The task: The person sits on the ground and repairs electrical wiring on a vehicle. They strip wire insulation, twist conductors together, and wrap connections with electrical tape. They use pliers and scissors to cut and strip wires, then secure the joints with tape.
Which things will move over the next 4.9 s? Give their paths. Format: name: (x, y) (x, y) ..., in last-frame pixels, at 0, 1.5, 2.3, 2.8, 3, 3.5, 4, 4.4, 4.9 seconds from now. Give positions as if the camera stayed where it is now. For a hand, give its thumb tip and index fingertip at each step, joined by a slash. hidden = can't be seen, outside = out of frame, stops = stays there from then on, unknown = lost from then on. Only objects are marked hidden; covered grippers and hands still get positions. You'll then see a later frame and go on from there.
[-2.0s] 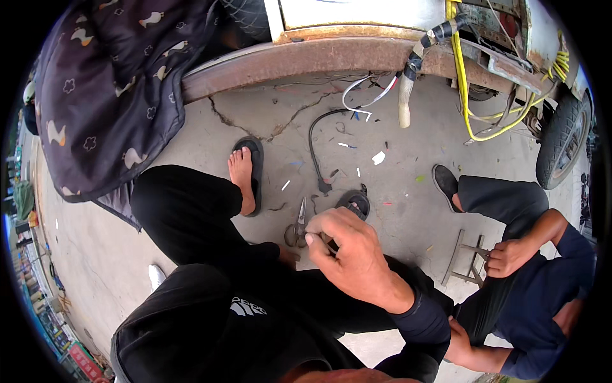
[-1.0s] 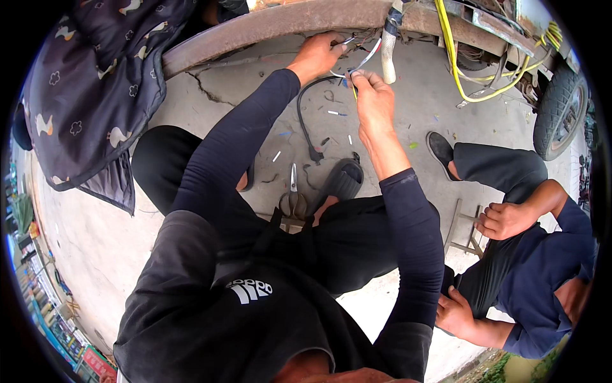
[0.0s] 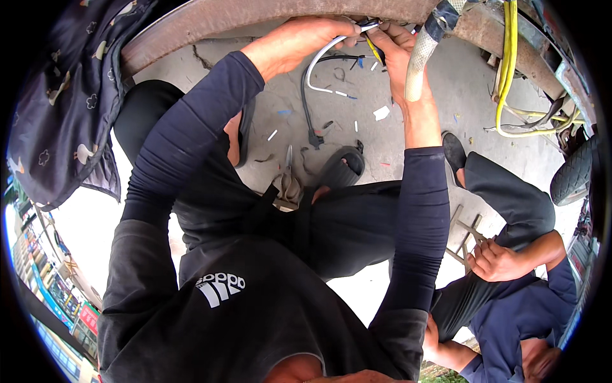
black electrical tape roll with yellow core: (377, 51) (374, 52) (354, 27) (363, 30) (367, 31) (367, 64) (356, 24) (364, 39) (373, 58)
white insulated wire: (320, 54) (361, 24) (314, 94) (297, 77) (302, 73) (309, 82) (317, 91) (302, 70) (304, 74)
left hand: (358, 30)/(357, 42) (357, 24)/(345, 17) (363, 39)/(361, 41) (353, 18)/(352, 26) (353, 23)/(354, 31) (355, 28)/(343, 21) (359, 35)/(355, 29) (357, 17)/(366, 26) (353, 24)/(344, 20)
right hand: (371, 29)/(362, 27) (373, 32)/(367, 31) (366, 41)/(372, 29) (357, 37)/(356, 19) (356, 36)/(359, 22) (357, 38)/(362, 35) (373, 55)/(376, 41) (352, 35)/(354, 21) (351, 49)/(369, 37)

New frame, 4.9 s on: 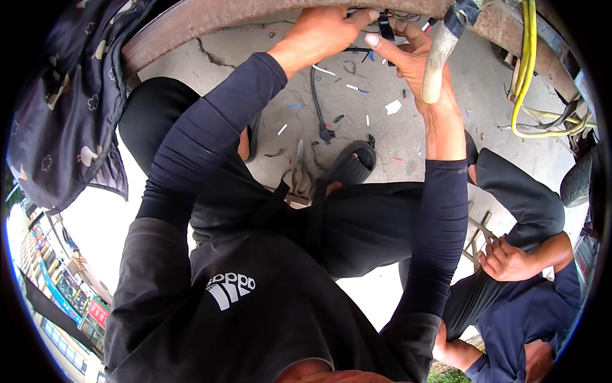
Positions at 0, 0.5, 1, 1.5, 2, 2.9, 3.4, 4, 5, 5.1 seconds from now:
black electrical tape roll with yellow core: (390, 52) (373, 17) (380, 37) (387, 59) (390, 57) (396, 55) (365, 15) (386, 34) (382, 36) (374, 17)
white insulated wire: (318, 68) (344, 70) (312, 59) (313, 79) (319, 90) (311, 72) (331, 81) (309, 74) (298, 96) (319, 91)
left hand: (368, 15)/(357, 11) (370, 33)/(369, 25) (372, 8)/(378, 18) (362, 21)/(351, 18) (372, 33)/(368, 26) (375, 15)/(362, 12) (376, 37)/(371, 27) (365, 11)/(376, 22) (364, 29)/(374, 22) (366, 36)/(375, 28)
right hand: (367, 41)/(385, 29) (371, 49)/(382, 33) (373, 25)/(376, 9) (372, 29)/(377, 29) (393, 45)/(388, 34) (382, 30)/(387, 25) (384, 35)/(379, 23) (380, 23)/(380, 18) (362, 28)/(382, 30) (361, 36)/(374, 27)

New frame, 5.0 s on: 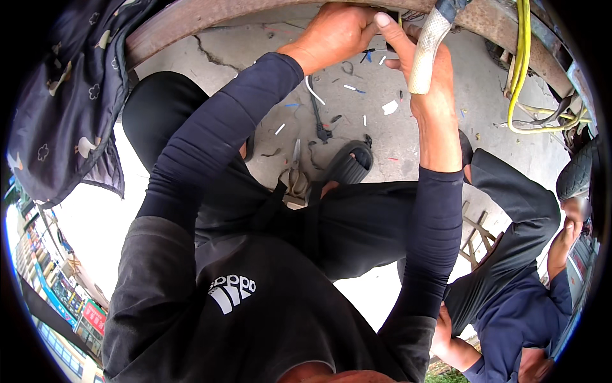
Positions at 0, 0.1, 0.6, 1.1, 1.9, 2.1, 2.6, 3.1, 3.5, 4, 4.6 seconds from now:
black electrical tape roll with yellow core: (395, 31) (388, 13) (398, 22) (405, 29) (401, 21) (399, 18) (396, 12) (405, 39) (382, 14) (396, 33) (410, 54)
white insulated wire: (309, 86) (330, 82) (300, 86) (306, 72) (314, 95) (305, 89) (287, 98) (269, 108) (296, 110) (277, 114) (255, 120)
left hand: (376, 24)/(385, 19) (378, 31)/(385, 24) (369, 0)/(371, 15) (376, 8)/(381, 6) (374, 31)/(380, 24) (366, 19)/(374, 9) (377, 23)/(383, 8) (379, 17)/(369, 12) (381, 32)/(388, 22) (382, 5)/(388, 11) (380, 16)/(375, 11)
right hand: (379, 21)/(393, 26) (378, 28)/(386, 23) (383, 11)/outside (393, 20)/(401, 15) (384, 14)/(383, 16) (392, 41)/(393, 24) (383, 16)/(389, 4) (387, 29)/(403, 20) (368, 31)/(384, 16) (397, 21)/(402, 8) (391, 27)/(402, 21)

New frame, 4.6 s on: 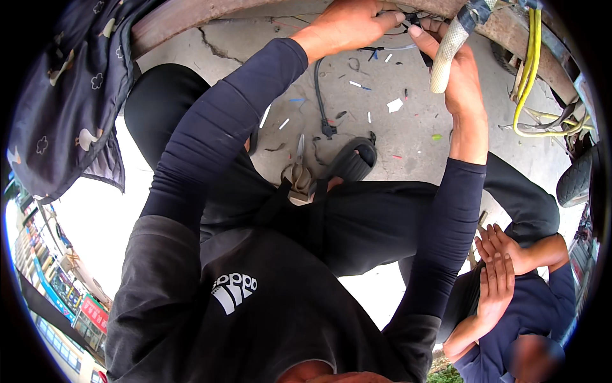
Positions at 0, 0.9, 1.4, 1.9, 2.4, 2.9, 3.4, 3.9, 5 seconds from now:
black electrical tape roll with yellow core: (427, 56) (415, 35) (409, 25) (395, 63) (390, 14) (397, 29) (402, 41) (387, 52) (398, 51)
white insulated wire: (266, 115) (283, 104) (295, 80) hidden hidden hidden (228, 63) (268, 52) (249, 52)
left hand: (398, 16)/(392, 10) (386, 12)/(392, 7) (392, 11)/(395, 18) (399, 25)/(406, 14) (398, 42)/(394, 30) (388, 3)/(388, 15) (385, 16)/(387, 15) (382, 31)/(380, 26) (382, 24)/(383, 19)
right hand: (411, 28)/(419, 22) (418, 34)/(421, 16) (400, 31)/(410, 16) (394, 47)/(406, 39) (396, 44)/(406, 31) (409, 16)/outside (386, 32)/(401, 21) (371, 43)/(397, 33) (387, 35)/(399, 26)

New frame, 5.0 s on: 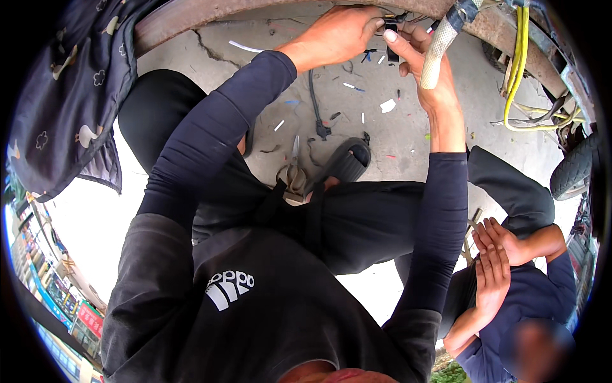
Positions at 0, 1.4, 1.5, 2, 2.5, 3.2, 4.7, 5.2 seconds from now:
black electrical tape roll with yellow core: (393, 50) (410, 33) (412, 44) (390, 19) (403, 32) (416, 49) (409, 20) (404, 30)
white insulated wire: (253, 50) (270, 38) (287, 34) (265, 61) (376, 17) (286, 21) hidden (301, 32)
left hand: (378, 25)/(378, 21) (381, 17)/(383, 8) (384, 21)/(389, 12) (383, 42)/(383, 36) (386, 5)/(381, 23) (389, 22)/(385, 16) (394, 11)/(394, 10) (388, 31)/(393, 22)
right hand: (383, 35)/(393, 28) (394, 33)/(406, 19) (398, 37)/(408, 28) (379, 37)/(387, 32) (401, 19)/(397, 4) (415, 33)/(407, 28) (404, 23)/(410, 18) (393, 31)/(407, 32)

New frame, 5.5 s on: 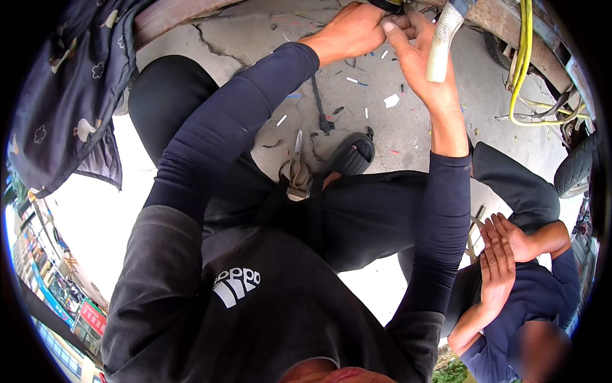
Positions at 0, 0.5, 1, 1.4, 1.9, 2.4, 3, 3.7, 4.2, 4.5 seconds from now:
black electrical tape roll with yellow core: (387, 5) (401, 12) (418, 41) (411, 46) outside (405, 24) (392, 50) outside (388, 4) (393, 8)
white insulated wire: (315, 28) (334, 46) (298, 25) (302, 32) (322, 37) (342, 44) (339, 49) (335, 54) (335, 41) (364, 2)
left hand: (401, 20)/(400, 18) outside/(390, 7) (398, 9)/(399, 5) (397, 26)/(393, 20) (385, 6)/(385, 1) (391, 2)/(390, 19) (387, 23)/(389, 13) (386, 4)/(383, 18) outside/(391, 3) (381, 3)/(377, 10)
right hand: (385, 24)/(391, 15) outside (402, 19)/(409, 18) (398, 17)/(404, 25) (406, 22)/(414, 7) (399, 13)/(402, 4) (378, 33)/(401, 27) (405, 13)/(405, 6) (384, 2)/(387, 1) (380, 10)/(393, 18)

